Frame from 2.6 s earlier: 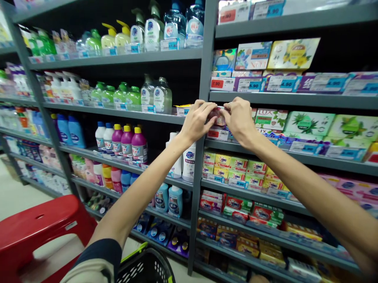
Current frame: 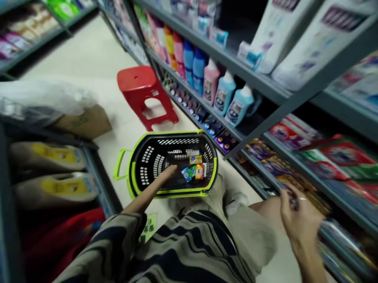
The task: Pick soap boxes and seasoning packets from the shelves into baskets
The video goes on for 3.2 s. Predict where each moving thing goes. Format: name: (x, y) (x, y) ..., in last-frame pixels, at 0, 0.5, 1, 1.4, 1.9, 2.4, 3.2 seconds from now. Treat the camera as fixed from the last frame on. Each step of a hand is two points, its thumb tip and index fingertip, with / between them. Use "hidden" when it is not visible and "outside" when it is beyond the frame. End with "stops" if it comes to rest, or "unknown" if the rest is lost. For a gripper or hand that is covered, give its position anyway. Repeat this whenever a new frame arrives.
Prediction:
yellow and red OMO soap bar: (199, 171) (199, 171) (195, 157) (247, 213) (315, 217) (306, 191) (304, 186)
right hand: (290, 194)/(292, 185) (265, 222)/(269, 215) (261, 215)/(258, 209) (256, 229)/(259, 208) (324, 231)/(324, 224) (311, 194)/(312, 193) (305, 191)/(310, 187)

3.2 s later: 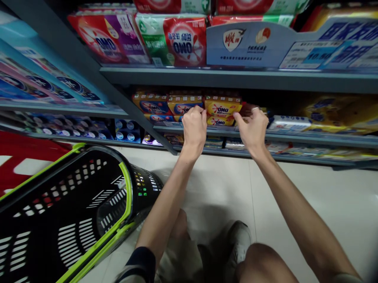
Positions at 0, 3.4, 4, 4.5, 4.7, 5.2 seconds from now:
yellow soap bar with blue logo: hidden hidden outside (331, 116) (330, 107) (317, 110)
right hand: (234, 114)/(239, 108) outside/(342, 188) outside outside outside (374, 116)/(366, 105)

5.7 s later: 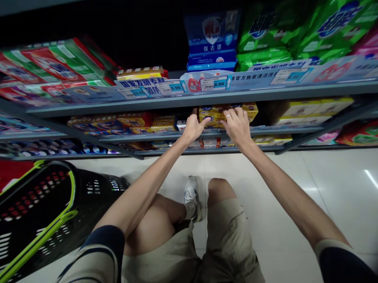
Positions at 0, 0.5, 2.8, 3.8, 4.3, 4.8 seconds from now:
black shopping basket with green rim: (50, 220) (50, 220) outside outside stops
left hand: (210, 118)/(202, 113) (204, 121)/(197, 118) (106, 240)/(103, 238) unknown
right hand: (223, 121)/(223, 111) (225, 130)/(223, 124) (249, 218)/(249, 219) unknown

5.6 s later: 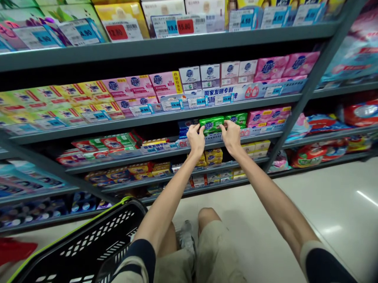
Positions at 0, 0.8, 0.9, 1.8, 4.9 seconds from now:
left hand: (202, 126)/(203, 125) (204, 127)/(202, 125) (205, 127)/(201, 125) (207, 129)/(203, 125) (112, 250)/(103, 250)
right hand: (220, 125)/(221, 122) (223, 127)/(223, 121) (226, 128)/(225, 124) (224, 129)/(224, 128) (245, 235)/(245, 239)

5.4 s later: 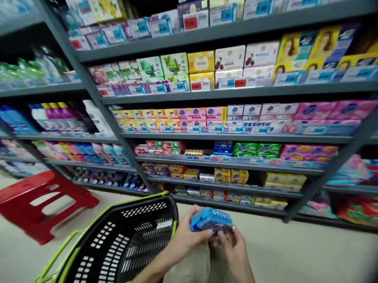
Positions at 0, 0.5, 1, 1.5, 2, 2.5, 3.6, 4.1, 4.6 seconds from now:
blue soap pack: (211, 221) (215, 178) (222, 150) (224, 149) stops
left hand: (210, 234)/(202, 219) (205, 177)/(199, 175) (213, 150)/(214, 149) (215, 148)/(217, 147) (216, 149)/(214, 146) (216, 147)/(217, 147) (217, 148)/(215, 145) (218, 159)/(219, 157) (223, 159)/(219, 156)
right hand: (219, 236)/(217, 226) (227, 186)/(230, 179) (231, 152)/(231, 150) (233, 149)/(233, 148) (234, 152)/(237, 148) (233, 148)/(233, 148) (234, 153)/(235, 152) (232, 160)/(233, 158) (232, 158)/(234, 158)

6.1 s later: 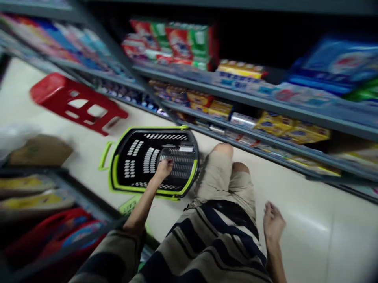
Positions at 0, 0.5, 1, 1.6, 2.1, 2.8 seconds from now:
white soap pack with blue edge: (186, 149) (186, 150) (160, 158) (289, 214) (261, 176) (242, 114)
left hand: (174, 163)/(173, 163) (189, 154)/(187, 150) (158, 159)/(161, 156) (269, 218)/(265, 212) (256, 200)/(245, 171) (229, 121)/(229, 113)

